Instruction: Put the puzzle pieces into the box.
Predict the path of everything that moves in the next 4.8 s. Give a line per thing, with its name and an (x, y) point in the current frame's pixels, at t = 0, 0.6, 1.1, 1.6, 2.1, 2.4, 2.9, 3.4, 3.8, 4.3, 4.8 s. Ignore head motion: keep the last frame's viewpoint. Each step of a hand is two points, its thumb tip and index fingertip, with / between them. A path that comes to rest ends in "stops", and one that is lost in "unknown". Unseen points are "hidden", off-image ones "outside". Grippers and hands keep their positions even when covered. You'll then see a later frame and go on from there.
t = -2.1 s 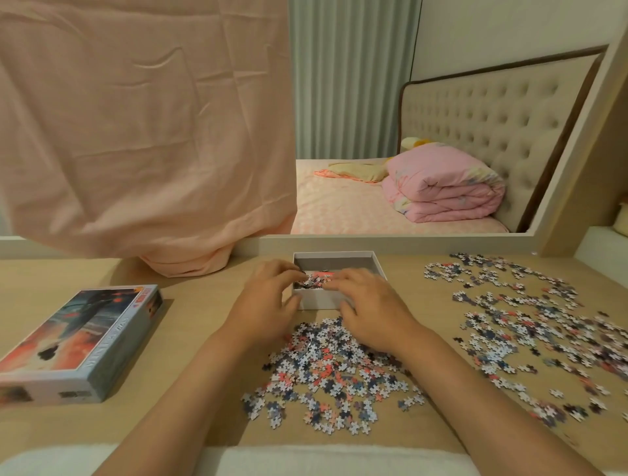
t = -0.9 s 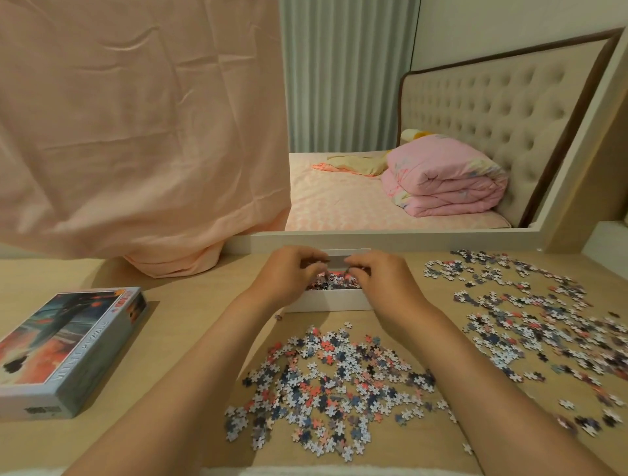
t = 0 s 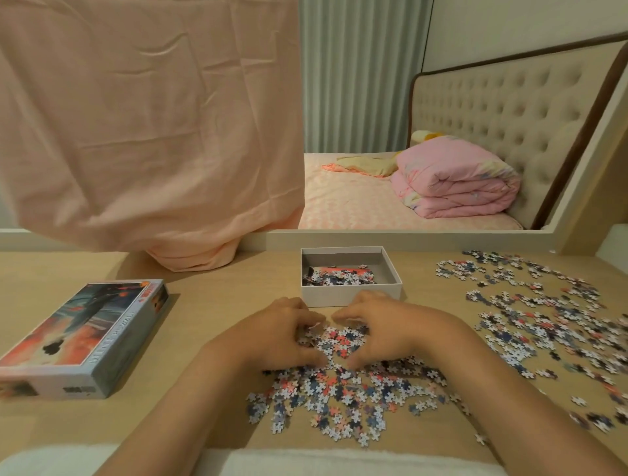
pile of jigsaw puzzle pieces: (336, 361) (333, 359) (340, 355) (349, 378) (323, 372) (317, 365) (332, 355) (341, 351) (342, 339) (351, 336) (363, 358)
left hand: (330, 354)/(330, 314) (325, 348)/(327, 317) (333, 319)/(332, 316) (338, 262)/(343, 253) (310, 393)/(309, 317) (319, 404)/(315, 324) (317, 325)/(327, 308) (329, 318)/(339, 296) (338, 354)/(339, 320) (346, 312)/(346, 308) (336, 266)/(340, 260)
right hand: (343, 363)/(328, 313) (325, 352)/(323, 316) (344, 322)/(339, 317) (357, 263)/(346, 259) (320, 385)/(315, 316) (324, 387)/(329, 323) (349, 447)/(333, 330) (356, 337)/(356, 300) (351, 345)/(349, 320) (365, 309)/(357, 308) (349, 269)/(344, 264)

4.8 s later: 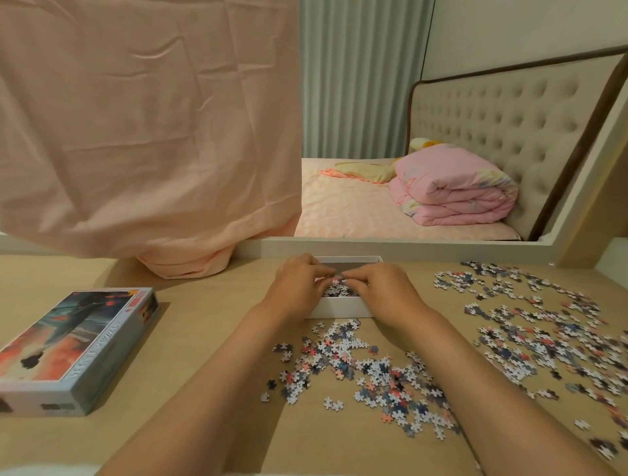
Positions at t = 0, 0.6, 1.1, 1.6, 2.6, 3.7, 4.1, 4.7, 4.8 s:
pile of jigsaw puzzle pieces: (358, 373) (336, 367) (349, 368) (332, 363) (348, 355) (376, 380) stops
left hand: (332, 277)/(336, 270) (310, 302)/(316, 300) (342, 364)/(350, 330) (298, 389)/(310, 337) (335, 330)/(337, 325) (332, 291)/(336, 274) (342, 304)/(347, 277) (334, 305)/(330, 265) (330, 307)/(319, 255)
right hand: (345, 280)/(340, 275) (332, 343)/(318, 321) (352, 350)/(337, 322) (336, 404)/(336, 327) (347, 333)/(342, 321) (363, 275)/(348, 264) (346, 280)/(348, 286) (330, 305)/(335, 279) (324, 308)/(317, 282)

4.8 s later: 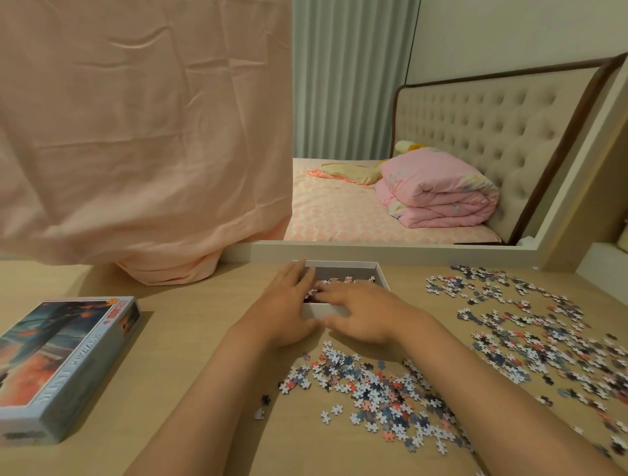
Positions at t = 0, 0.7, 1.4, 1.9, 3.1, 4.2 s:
pile of jigsaw puzzle pieces: (375, 391) (375, 391) (360, 386) (367, 383) (360, 374) (385, 392)
left hand: (325, 314)/(313, 260) (328, 306)/(334, 275) (334, 369)/(333, 329) (380, 414)/(363, 338) (350, 367)/(353, 366) (345, 309)/(356, 299)
right hand: (319, 316)/(311, 289) (324, 293)/(326, 289) (360, 362)/(357, 365) (381, 413)/(383, 347) (370, 367)/(365, 357) (372, 295)/(367, 298)

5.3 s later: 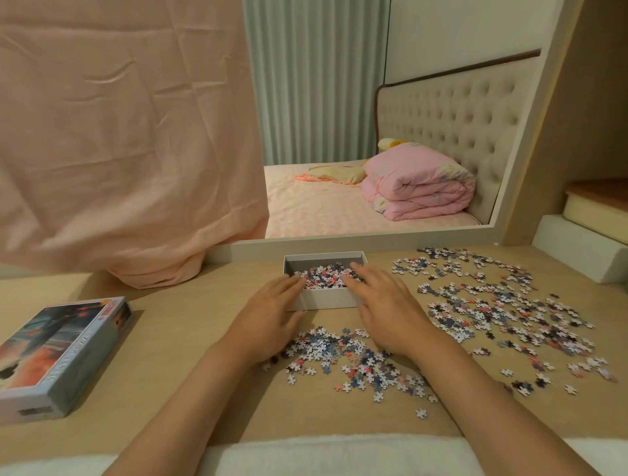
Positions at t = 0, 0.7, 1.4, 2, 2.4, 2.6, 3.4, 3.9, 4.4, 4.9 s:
pile of jigsaw puzzle pieces: (351, 359) (338, 353) (328, 350) (346, 368) (346, 368) (346, 368) (333, 366) (334, 360) (326, 355) (336, 369)
left hand: (303, 307)/(305, 273) (332, 379)/(324, 315) (321, 352)/(326, 339) (317, 275)/(321, 280) (303, 279)/(313, 275) (295, 300)/(308, 296) (290, 373)/(296, 335) (315, 355)/(317, 315) (322, 356)/(328, 339) (318, 304)/(319, 300)
right hand: (361, 299)/(342, 273) (351, 367)/(347, 320) (327, 349)/(322, 339) (339, 277)/(330, 269) (350, 281)/(335, 275) (336, 287)/(325, 283) (365, 374)/(348, 340) (342, 379)/(340, 324) (327, 370)/(322, 340) (340, 313)/(337, 312)

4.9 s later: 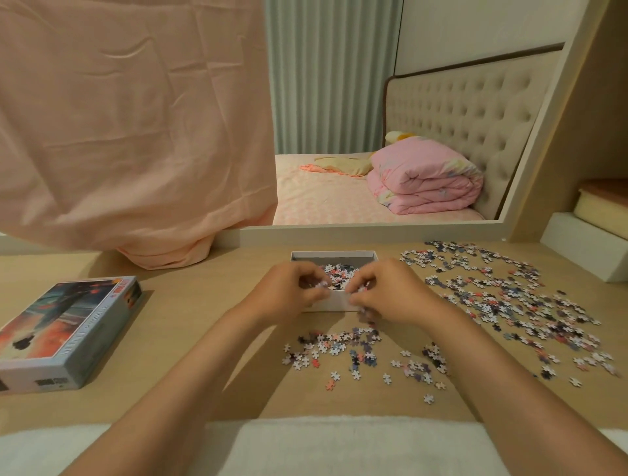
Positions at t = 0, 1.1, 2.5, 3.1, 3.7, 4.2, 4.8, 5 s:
pile of jigsaw puzzle pieces: (345, 353) (344, 352) (348, 348) (347, 338) (362, 348) (362, 348) (376, 349) (385, 353)
left hand: (329, 290)/(330, 285) (343, 375)/(339, 312) (356, 362)/(356, 318) (338, 342)/(343, 328) (337, 283)/(336, 280) (329, 271)/(331, 265) (371, 354)/(368, 309) (392, 378)/(385, 319)
right hand: (351, 299)/(348, 298) (352, 338)/(343, 309) (361, 352)/(351, 315) (345, 346)/(348, 319) (352, 279)/(348, 275) (350, 270)/(342, 262) (388, 321)/(379, 318) (399, 337)/(378, 336)

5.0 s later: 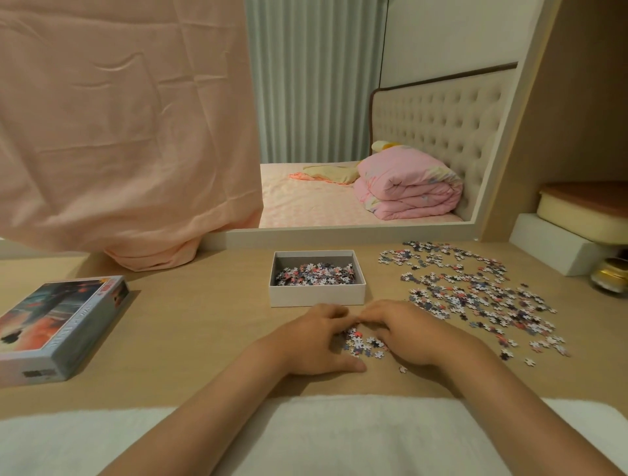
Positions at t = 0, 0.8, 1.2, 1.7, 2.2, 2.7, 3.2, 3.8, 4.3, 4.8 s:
pile of jigsaw puzzle pieces: (360, 343) (341, 332) (330, 335) (313, 331) (314, 327) (311, 338) (311, 338) (313, 336) stops
left hand: (364, 362)/(360, 311) (345, 338)/(349, 311) (325, 344)/(326, 311) (315, 342)/(320, 317) (310, 318)/(311, 313) (301, 264)/(305, 270) (294, 268)/(305, 259) (312, 342)/(317, 319) (300, 339)/(308, 317) (295, 353)/(292, 317)
right hand: (372, 327)/(353, 326) (350, 339)/(347, 325) (334, 350)/(348, 337) (314, 346)/(310, 322) (325, 320)/(317, 315) (326, 263)/(318, 256) (323, 285)/(310, 282) (325, 334)/(312, 321) (339, 306)/(321, 303) (348, 339)/(332, 323)

